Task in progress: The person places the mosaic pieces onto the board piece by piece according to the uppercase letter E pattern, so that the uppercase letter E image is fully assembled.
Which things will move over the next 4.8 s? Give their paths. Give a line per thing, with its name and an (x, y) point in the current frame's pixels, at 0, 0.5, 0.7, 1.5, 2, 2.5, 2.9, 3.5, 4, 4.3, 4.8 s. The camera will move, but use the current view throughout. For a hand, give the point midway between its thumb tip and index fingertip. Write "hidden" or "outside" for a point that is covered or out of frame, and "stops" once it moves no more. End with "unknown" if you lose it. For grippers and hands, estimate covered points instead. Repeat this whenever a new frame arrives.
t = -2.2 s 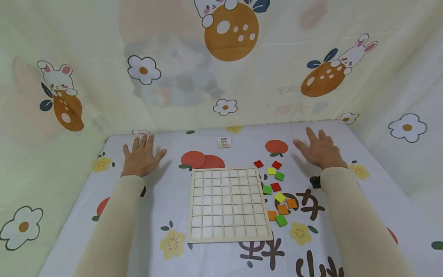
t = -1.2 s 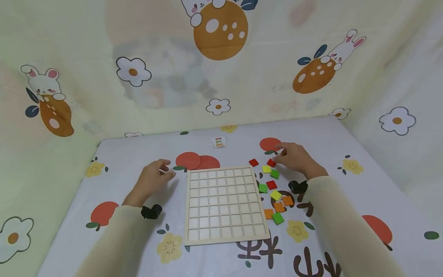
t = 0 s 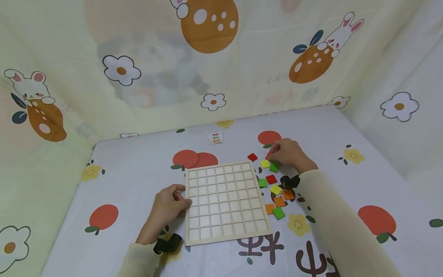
red square tile: (269, 155) (273, 157) (273, 157) (246, 166) (232, 174) (230, 175) stops
right hand: (275, 156) (277, 155) (278, 157) (252, 167) (238, 173) (236, 174) (236, 174) (235, 175) (236, 175) (235, 175) (236, 172)

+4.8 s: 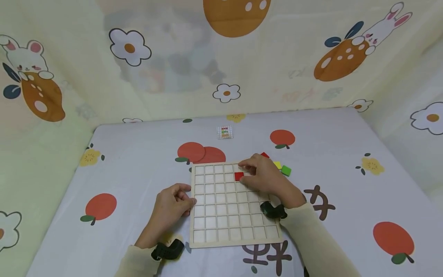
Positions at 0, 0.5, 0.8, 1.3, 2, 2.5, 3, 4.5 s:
red square tile: (265, 155) (265, 155) (265, 155) (263, 157) (263, 157) (260, 158) (247, 163) (230, 175)
right hand: (247, 171) (269, 155) (272, 154) (270, 157) (269, 153) (267, 159) (255, 164) (238, 175)

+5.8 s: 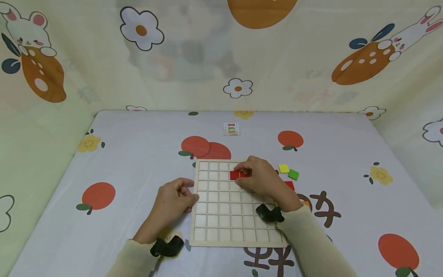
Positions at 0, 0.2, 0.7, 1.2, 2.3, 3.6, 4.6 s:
red square tile: (289, 185) (289, 185) (289, 185) (289, 185) (287, 185) (284, 185) (280, 188)
right hand: (242, 175) (242, 176) (242, 176) (245, 172) (291, 181) (288, 180) (285, 187)

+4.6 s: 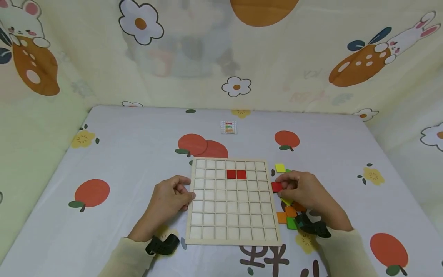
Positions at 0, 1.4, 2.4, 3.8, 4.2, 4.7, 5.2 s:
red square tile: (277, 187) (238, 177) (223, 173) stops
right hand: (282, 187) (245, 178) (230, 175) (235, 170) (273, 160) (284, 167) (281, 170)

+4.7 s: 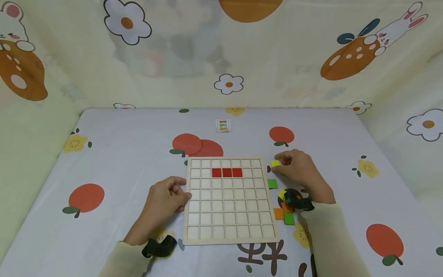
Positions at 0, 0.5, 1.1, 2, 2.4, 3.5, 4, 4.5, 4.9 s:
yellow square tile: (275, 163) (273, 165) (267, 164) (261, 166) (247, 171) (220, 181) stops
right hand: (280, 163) (277, 166) (273, 162) (267, 168) (254, 173) (227, 182) stops

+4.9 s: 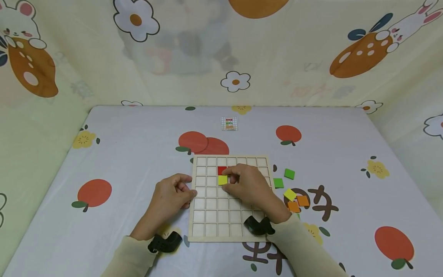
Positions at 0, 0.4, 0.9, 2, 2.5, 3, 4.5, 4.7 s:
green square tile: (278, 182) (278, 182) (278, 182) (278, 182) (280, 184) (275, 180) (268, 179) (262, 181)
right hand: (230, 180) (229, 180) (229, 181) (284, 180) (284, 183) (281, 176) (275, 176) (269, 178)

